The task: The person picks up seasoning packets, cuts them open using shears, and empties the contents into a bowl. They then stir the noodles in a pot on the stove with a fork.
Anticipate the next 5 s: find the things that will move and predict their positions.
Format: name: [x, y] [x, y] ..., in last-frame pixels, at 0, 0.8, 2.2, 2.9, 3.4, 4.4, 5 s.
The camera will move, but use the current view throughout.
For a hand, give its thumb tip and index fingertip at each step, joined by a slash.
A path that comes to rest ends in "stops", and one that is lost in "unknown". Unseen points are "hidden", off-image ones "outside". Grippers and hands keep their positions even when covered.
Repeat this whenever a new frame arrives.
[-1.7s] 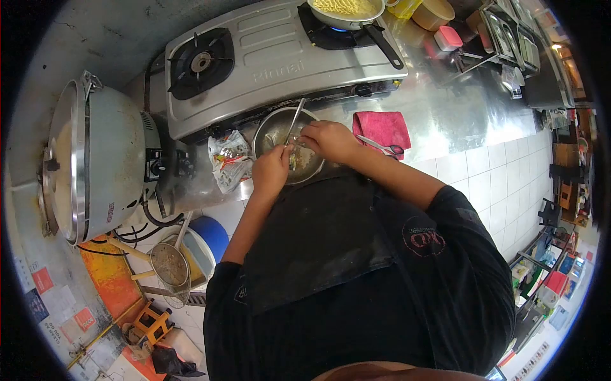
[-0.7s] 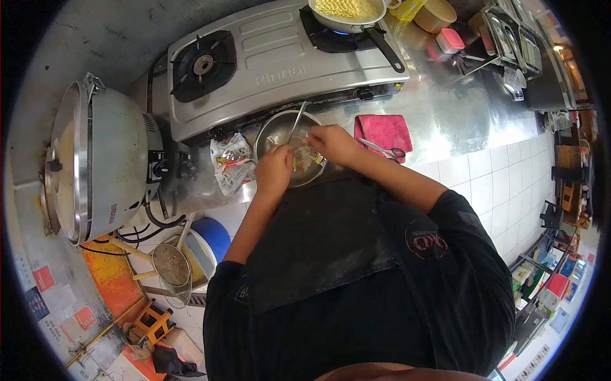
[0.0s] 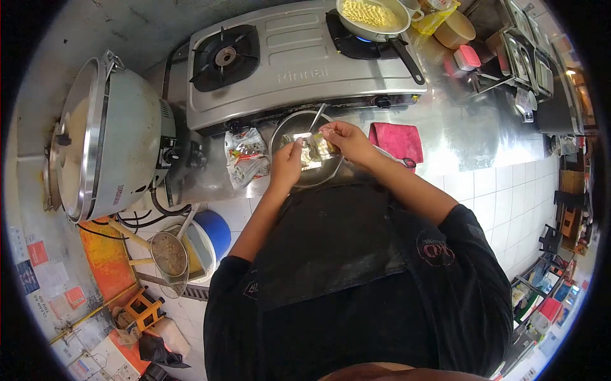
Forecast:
silver seasoning powder sachet: [313, 148] [320, 147] [262, 157] [275, 170] hidden hidden hidden
red, yellow and white noodle wrapper: [246, 165] [252, 161] [281, 203] [272, 196] [281, 191] [219, 215] [229, 210]
left hand: [301, 140]/[301, 151] [252, 162]/[244, 146] [254, 191]/[244, 203] [263, 190]/[258, 194] [274, 201]/[276, 206] [215, 215]/[229, 196] [224, 207]/[231, 194]
right hand: [322, 131]/[324, 135] [322, 145]/[321, 139] [264, 149]/[259, 147] [286, 170]/[291, 166] [269, 203]/[253, 189] [237, 151]/[241, 145] [211, 184]/[210, 179]

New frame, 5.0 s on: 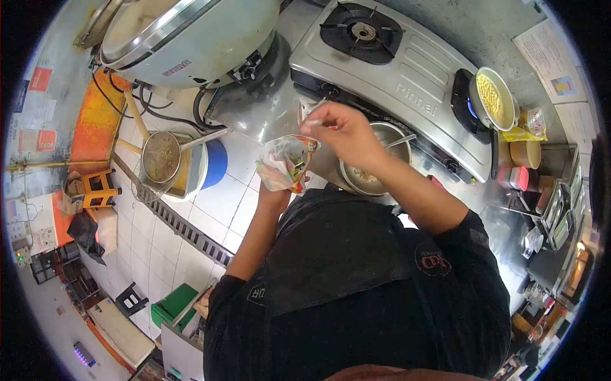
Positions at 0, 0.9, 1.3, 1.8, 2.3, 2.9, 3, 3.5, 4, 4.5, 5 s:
red, yellow and white noodle wrapper: [286, 164] [292, 144] [312, 144] stops
steel mixing bowl: [375, 160] [375, 160] [375, 160] [375, 160] [375, 160] [387, 163] [394, 168] stops
clear oil and dark sauce sachet: [412, 183] [412, 183] [412, 183] [409, 179] [429, 179] [430, 159] [429, 162] [442, 177] [430, 166] [425, 169] [434, 177]
red chili sauce sachet: hidden hidden hidden hidden [424, 194] [421, 180] [420, 181] [428, 193] [418, 185] [412, 187] [418, 194]
left hand: [282, 157]/[291, 149] [292, 143]/[294, 136] [299, 138]/[290, 129] [286, 131]/[280, 123] [344, 158]/[346, 150] [368, 171]/[360, 148] [362, 167]/[359, 146] [357, 142]/[356, 141] [323, 123]/[323, 123] [326, 130]/[325, 124] [329, 120]/[333, 118]
right hand: [307, 132]/[308, 127] [345, 143]/[341, 127] [420, 160]/[417, 155] [406, 186]/[418, 173] [439, 186]/[434, 187] [435, 169]/[428, 176] [436, 172]/[428, 178] [447, 189]/[438, 194] [436, 177]/[430, 183] [430, 181]/[424, 187] [437, 190]/[431, 195]

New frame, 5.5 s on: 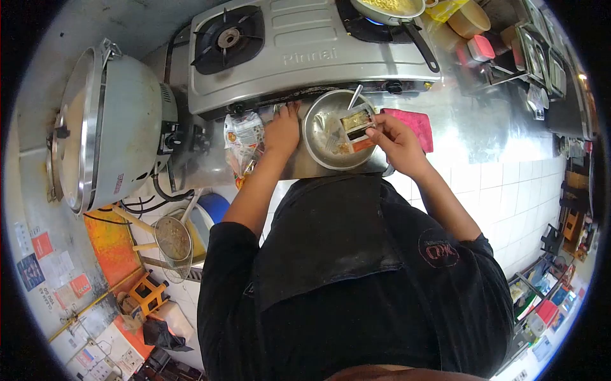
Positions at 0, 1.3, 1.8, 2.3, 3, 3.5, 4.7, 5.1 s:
metal fork: [353, 100] [353, 100] [353, 100] [353, 100] [353, 100] [353, 100] outside outside
clear oil and dark sauce sachet: [358, 125] [438, 121] [491, 141] [507, 158] [496, 164] [445, 166] [309, 153] [296, 160]
red chili sauce sachet: [363, 145] [411, 138] [434, 146] [404, 127] stops
left hand: [290, 122]/[289, 108] [421, 116]/[418, 100] [490, 130]/[485, 129] [508, 148]/[506, 146] [492, 156]/[487, 154] [439, 168]/[434, 164] [292, 154]/[294, 151] [279, 162]/[283, 161]
right hand: [372, 128]/[369, 129] [453, 118]/[447, 120] [497, 140]/[492, 138] [513, 150]/[509, 148] [503, 155]/[498, 153] [450, 123]/[442, 118] outside outside

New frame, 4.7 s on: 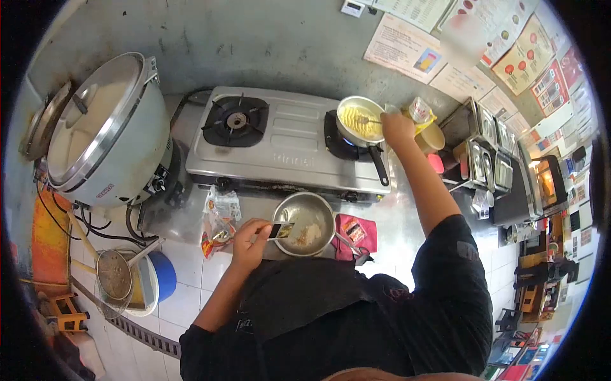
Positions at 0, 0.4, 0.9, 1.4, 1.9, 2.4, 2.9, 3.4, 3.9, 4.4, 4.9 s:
metal fork: [369, 121] [368, 121] [370, 123] [382, 126] [379, 123] [375, 107] [375, 135] [378, 107] [381, 108] [377, 118] [382, 127]
clear oil and dark sauce sachet: [281, 231] [267, 235] [266, 240] [258, 239] stops
left hand: [269, 228]/[270, 227] [254, 233]/[257, 234] [252, 239]/[255, 239] [245, 240]/[247, 239] [239, 238]/[242, 236] [244, 235]/[245, 233] [245, 237]/[246, 235] stops
right hand: [387, 121]/[386, 122] [384, 120]/[383, 123] [387, 121]/[387, 121] [395, 116]/[395, 117] [393, 125]/[395, 122] [391, 109]/[391, 107] [388, 135]/[387, 134] [403, 111]/[395, 108] [399, 107]/[394, 103] [394, 121]/[394, 121] [397, 128]/[394, 127]

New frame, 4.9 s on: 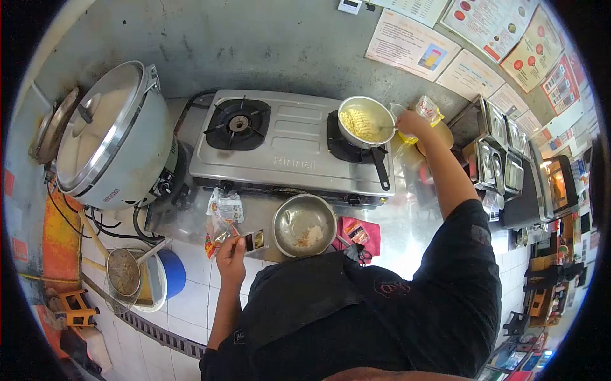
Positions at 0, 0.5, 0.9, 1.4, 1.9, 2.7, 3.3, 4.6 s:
metal fork: [386, 128] [381, 120] [368, 106] [376, 113] [377, 104] [383, 102] [373, 123] [383, 108]
right hand: [401, 129]/[399, 127] [397, 125]/[394, 128] [390, 115]/[385, 113] [393, 118]/[387, 115] [395, 115]/[391, 112] [407, 112]/[399, 106] [394, 125]/[387, 123] [395, 114]/[394, 112]

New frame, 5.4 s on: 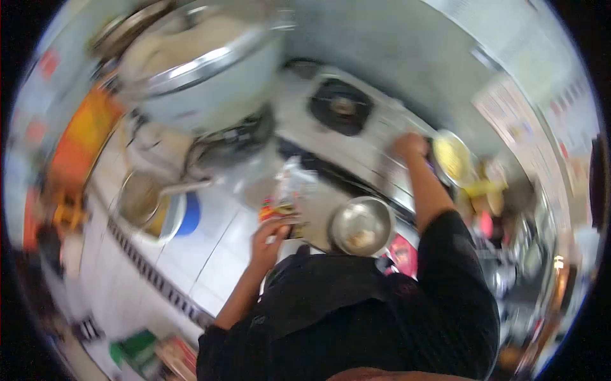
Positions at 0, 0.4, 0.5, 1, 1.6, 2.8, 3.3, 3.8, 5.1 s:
metal fork: [426, 127] [404, 116] [405, 119] [408, 136] [412, 171] hidden [402, 138] [384, 137] [397, 174]
clear oil and dark sauce sachet: [296, 230] [286, 231] [287, 232] [283, 230] [281, 223] [278, 226] [279, 220] [279, 224] [355, 206]
left hand: [287, 227]/[288, 224] [278, 229]/[280, 223] [279, 230]/[280, 223] [281, 233]/[282, 229] [266, 224]/[268, 221] [265, 226]/[267, 224] [265, 220]/[267, 219] [268, 223]/[269, 221] [347, 191]/[349, 191]
right hand: [401, 141]/[407, 143] [406, 139]/[413, 130] [411, 139]/[416, 132] [408, 140]/[412, 131] [391, 183]/[400, 186] [417, 154]/[418, 154] [410, 149]/[413, 152] [383, 141]/[387, 137] [406, 192]/[407, 195]

